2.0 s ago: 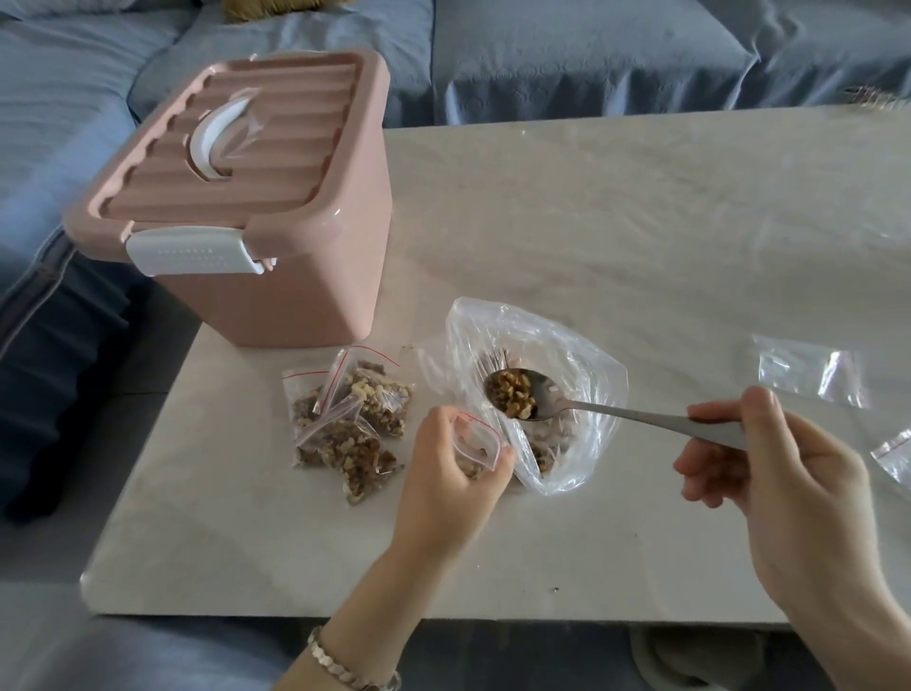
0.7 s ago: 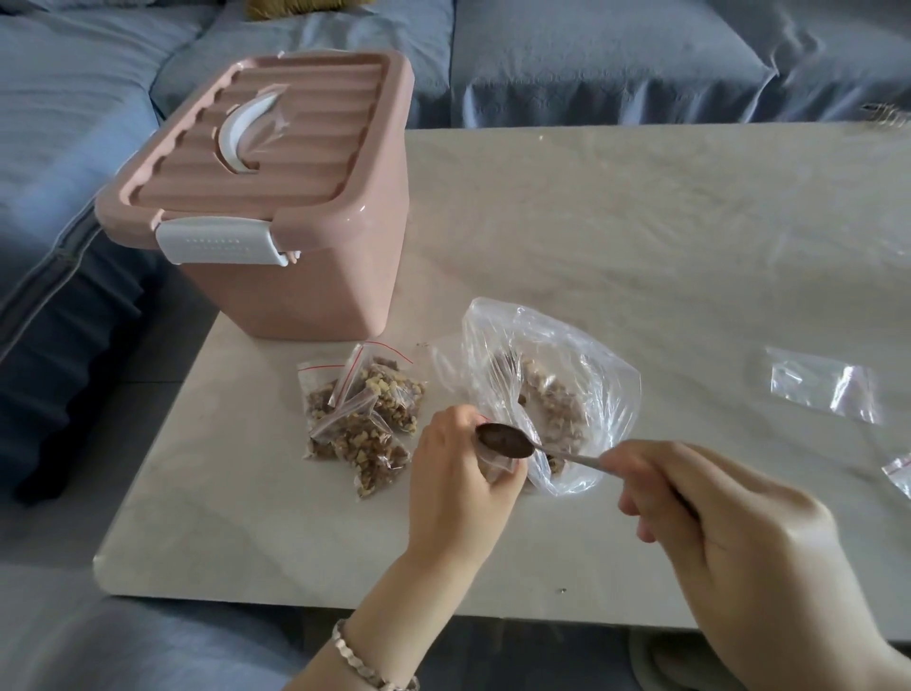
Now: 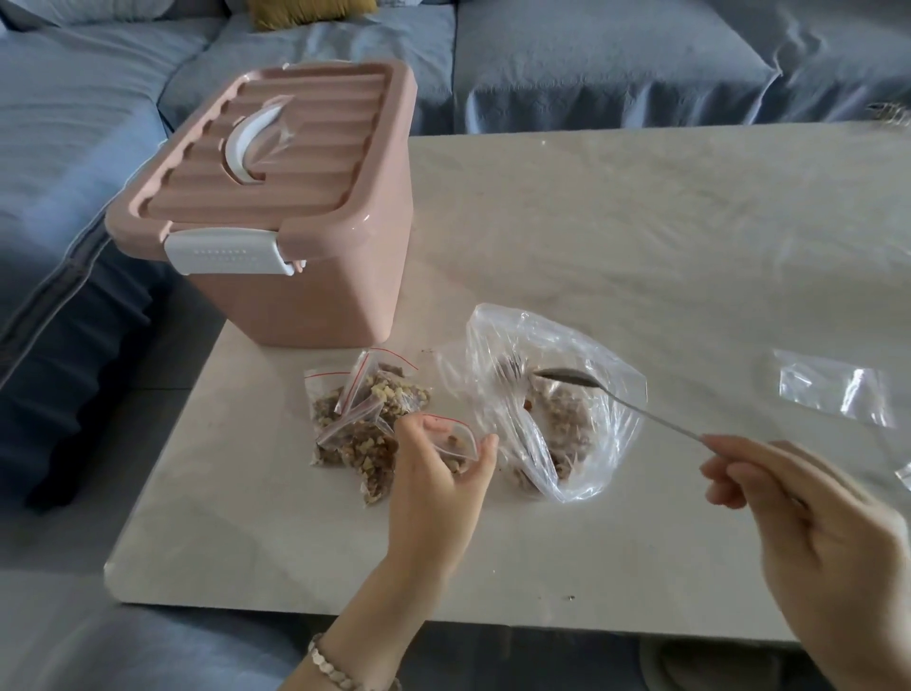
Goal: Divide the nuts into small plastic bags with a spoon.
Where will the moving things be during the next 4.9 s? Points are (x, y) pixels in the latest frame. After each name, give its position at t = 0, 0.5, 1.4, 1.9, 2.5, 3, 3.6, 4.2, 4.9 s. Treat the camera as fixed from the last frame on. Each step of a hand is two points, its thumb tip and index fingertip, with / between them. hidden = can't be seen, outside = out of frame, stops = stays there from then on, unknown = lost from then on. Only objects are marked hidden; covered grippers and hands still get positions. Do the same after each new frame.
metal spoon: (655, 417) (600, 449) (617, 462) (617, 462) (617, 462) (617, 462) hidden hidden hidden
small red-striped zip bag: (451, 450) (444, 445) (418, 420) (410, 413) (422, 413) stops
small red-striped zip bag: (833, 388) (833, 388) (833, 388) (833, 388) (828, 388) (753, 347) (568, 460) (574, 462) (563, 470)
left hand: (497, 438)/(451, 426) (484, 435)/(439, 419) (396, 432)/(387, 394) (403, 439)/(379, 379) (642, 418)/(647, 425) (689, 442)/(644, 336) (544, 468)/(542, 478) (574, 444)/(585, 463) (548, 457)/(590, 470)
right hand: (757, 455)/(710, 437) (643, 475)/(648, 457) (440, 418)/(430, 416) (441, 435)/(425, 392) (845, 397)/(890, 388) (705, 400)/(708, 372) (576, 472)/(569, 461) (570, 453)/(603, 452) (549, 478)/(564, 459)

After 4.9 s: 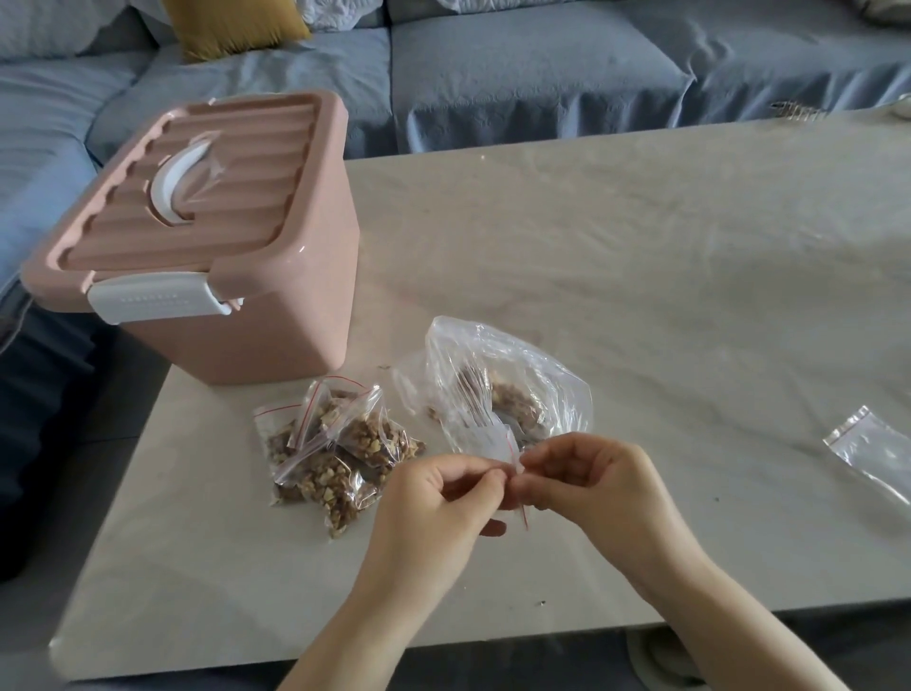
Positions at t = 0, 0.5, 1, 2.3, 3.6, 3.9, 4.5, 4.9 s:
metal spoon: hidden hidden hidden (573, 457) (623, 405) (606, 401) (615, 408) (667, 394)
large clear plastic bag of nuts: (505, 395) (505, 395) (505, 395) (505, 395) (555, 414) (560, 411) (554, 414) (530, 382)
small red-striped zip bag: (510, 482) (514, 486) (515, 472) (474, 488) (425, 341) (440, 295) (462, 304) (428, 267)
left hand: (500, 469)/(536, 478) (527, 490)/(531, 509) (567, 550)/(523, 388) (520, 491)/(483, 483) (443, 345)/(433, 329) (455, 304)/(448, 294) (486, 321)/(472, 304) (451, 275)/(433, 266)
right hand: (501, 489)/(514, 469) (516, 484)/(516, 494) (526, 463)/(535, 462) (612, 470)/(605, 437) (657, 418)/(634, 428) (639, 412)/(618, 419) (642, 418)/(624, 424) (723, 430)/(690, 402)

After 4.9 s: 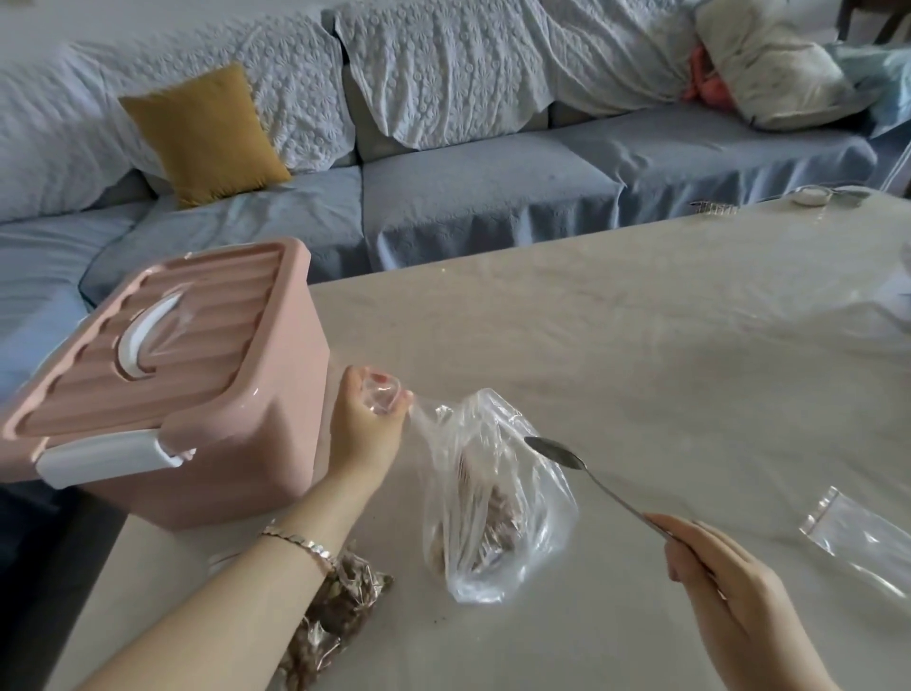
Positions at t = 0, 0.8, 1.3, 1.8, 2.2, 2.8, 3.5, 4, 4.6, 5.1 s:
metal spoon: (622, 503) (554, 481) (595, 522) (573, 492) (547, 479) (573, 518) (582, 524) (557, 574) (586, 540) (552, 512)
large clear plastic bag of nuts: (495, 494) (484, 484) (479, 478) (483, 477) (475, 496) (500, 528) (489, 566) (480, 593) stops
small red-striped zip bag: (380, 393) (448, 540) (391, 464) (521, 573) (486, 601) (487, 575) (430, 614) (435, 606) (396, 606) (429, 581)
left hand: (407, 394)/(387, 388) (480, 527)/(445, 536) (411, 468)/(389, 450) (523, 617)/(512, 562) (472, 616)/(465, 595) (459, 600)/(468, 571) (445, 612)/(428, 631) (452, 606)/(442, 625) (452, 595)/(395, 529) (449, 580)/(431, 506)
right hand: (674, 545)/(635, 519) (593, 513)/(563, 493) (623, 501)/(593, 502) (606, 487)/(577, 484) (580, 480)/(551, 469) (607, 495)/(582, 517) (617, 505)/(605, 527) (583, 558)/(569, 577) (637, 508)/(609, 536) (591, 453)/(575, 495)

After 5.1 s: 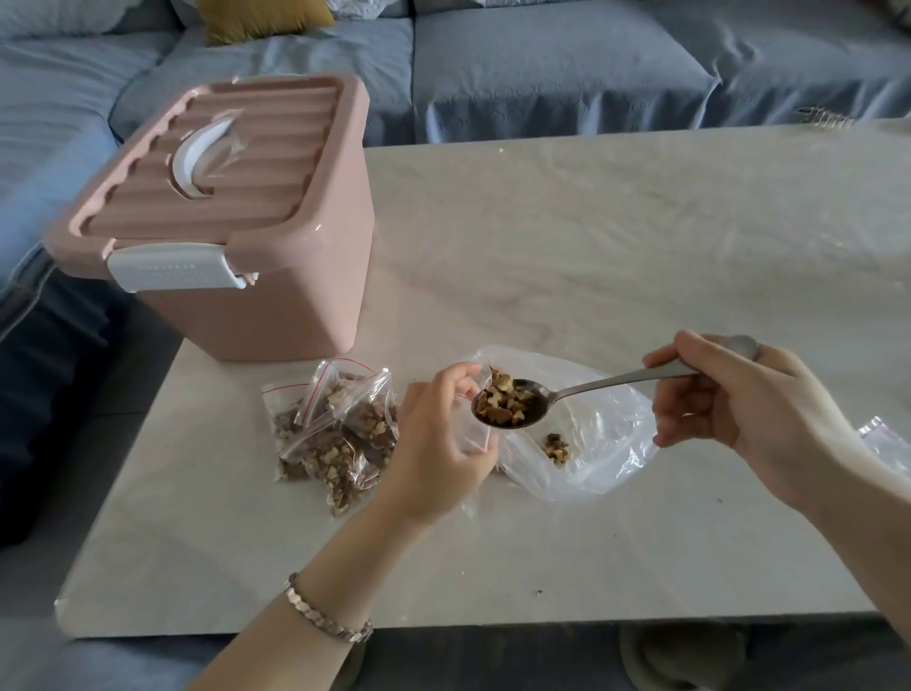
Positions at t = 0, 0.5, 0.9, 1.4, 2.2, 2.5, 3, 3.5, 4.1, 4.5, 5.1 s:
metal spoon: (615, 380) (534, 398) (536, 397) (652, 426) (643, 462) (661, 444) (629, 453) (606, 461) (633, 417) (569, 403) (638, 399)
large clear plastic bag of nuts: (562, 427) (562, 427) (562, 427) (562, 427) (545, 422) (539, 435) stops
small red-striped zip bag: (473, 432) (481, 444) (462, 445) (468, 453) (493, 485) (439, 471) (479, 495) (477, 487) (456, 457) (471, 465) (444, 430)
left hand: (491, 435)/(484, 366) (502, 441)/(489, 365) (478, 435)/(457, 398) (503, 449)/(482, 433) (526, 487)/(505, 466) (480, 476)/(454, 441) (502, 506)/(492, 484) (506, 500)/(487, 483) (494, 469)/(468, 438) (507, 461)/(472, 449) (478, 432)/(449, 418)
right hand: (670, 329)/(645, 366) (541, 359)/(535, 403) (556, 368)/(547, 399) (684, 407)/(667, 435) (692, 444)/(662, 460) (726, 422)/(693, 440) (676, 436)/(649, 452) (652, 452)/(621, 463) (713, 374)/(662, 411) (611, 334)/(586, 387) (694, 364)/(649, 403)

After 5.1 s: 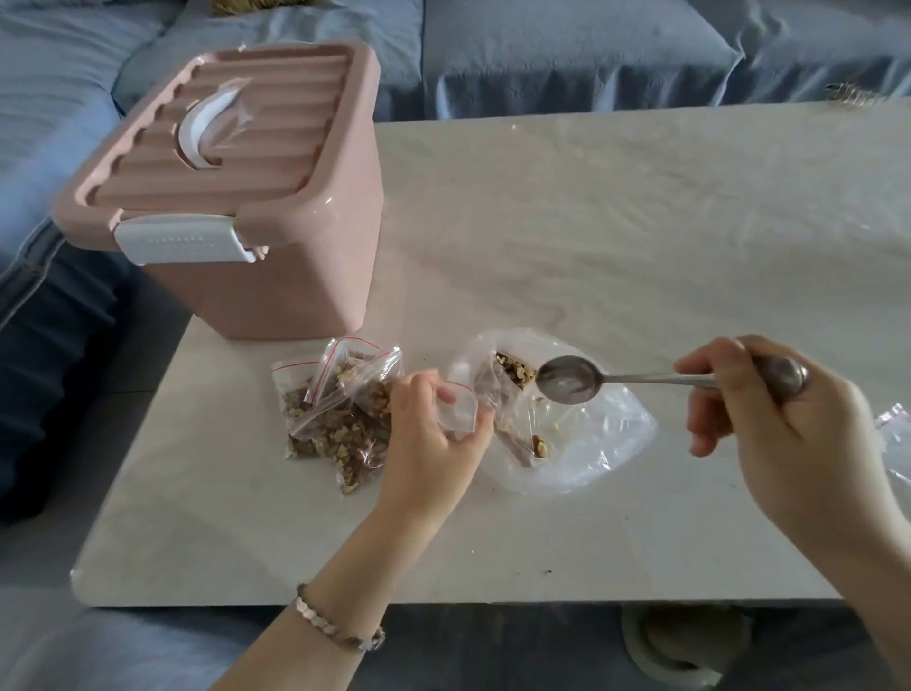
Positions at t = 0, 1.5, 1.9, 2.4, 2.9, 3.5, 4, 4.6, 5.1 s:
metal spoon: (662, 379) (645, 387) (618, 372) (533, 406) (616, 389) (586, 411) (639, 409) (621, 377) (529, 404)
small red-striped zip bag: (455, 410) (457, 423) (471, 430) (475, 435) (472, 409) (489, 400) (469, 391) (473, 424) (476, 425)
left hand: (490, 413)/(461, 398) (500, 422)/(473, 400) (517, 427)/(480, 398) (508, 427)/(494, 399) (513, 411)/(483, 391) (539, 403)/(504, 382) (498, 396)/(480, 376) (514, 420)/(481, 393) (509, 417)/(490, 394)
right hand: (723, 343)/(673, 383) (723, 349)/(676, 380) (699, 306)/(651, 356) (555, 391)/(542, 419) (653, 385)/(624, 392) (623, 402)/(594, 410) (699, 396)/(657, 406) (700, 315)/(649, 363) (553, 386)/(530, 409)

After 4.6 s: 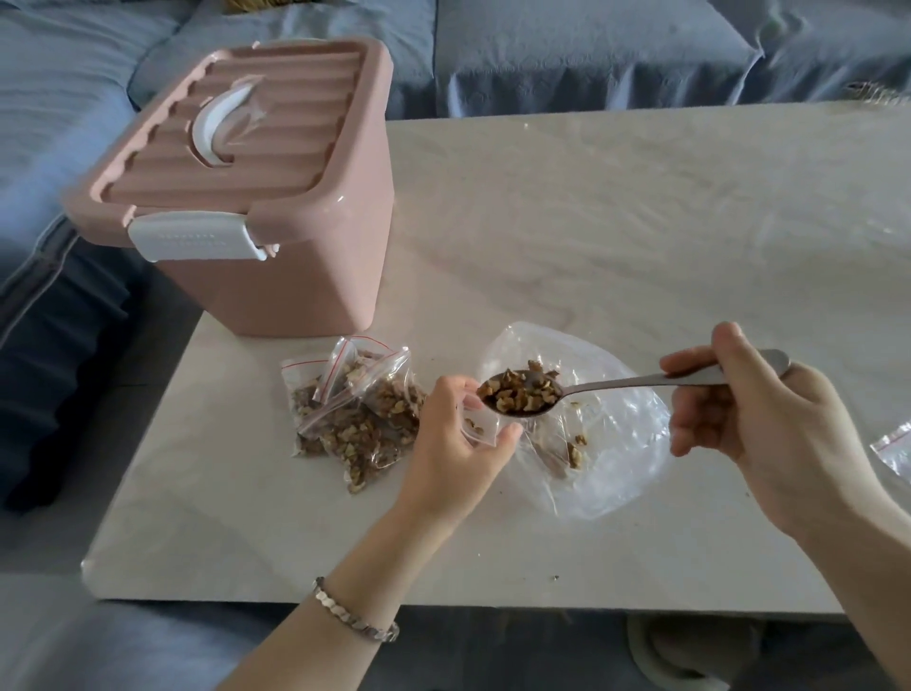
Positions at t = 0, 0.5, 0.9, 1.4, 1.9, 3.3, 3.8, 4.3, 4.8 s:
metal spoon: (633, 382) (540, 410) (688, 393) (668, 477) (669, 458) (681, 411) (570, 434) (680, 448) (642, 465)
small red-striped zip bag: (481, 426) (484, 427) (474, 418) (501, 434) (471, 413) (472, 429) (494, 430) (479, 434) (492, 429)
left hand: (523, 423)/(489, 395) (517, 419)/(498, 396) (508, 419)/(480, 400) (524, 432)/(498, 414) (494, 415)/(477, 396) (508, 428)/(484, 399) (525, 416)/(518, 397) (505, 430)/(475, 421) (523, 423)/(496, 419)
right hand: (716, 319)/(662, 368) (565, 392)/(541, 414) (768, 362)/(711, 398) (729, 445)/(683, 481) (749, 438)/(694, 462) (789, 391)/(716, 416) (617, 436)/(582, 454) (763, 410)/(698, 439) (709, 441)/(661, 465)

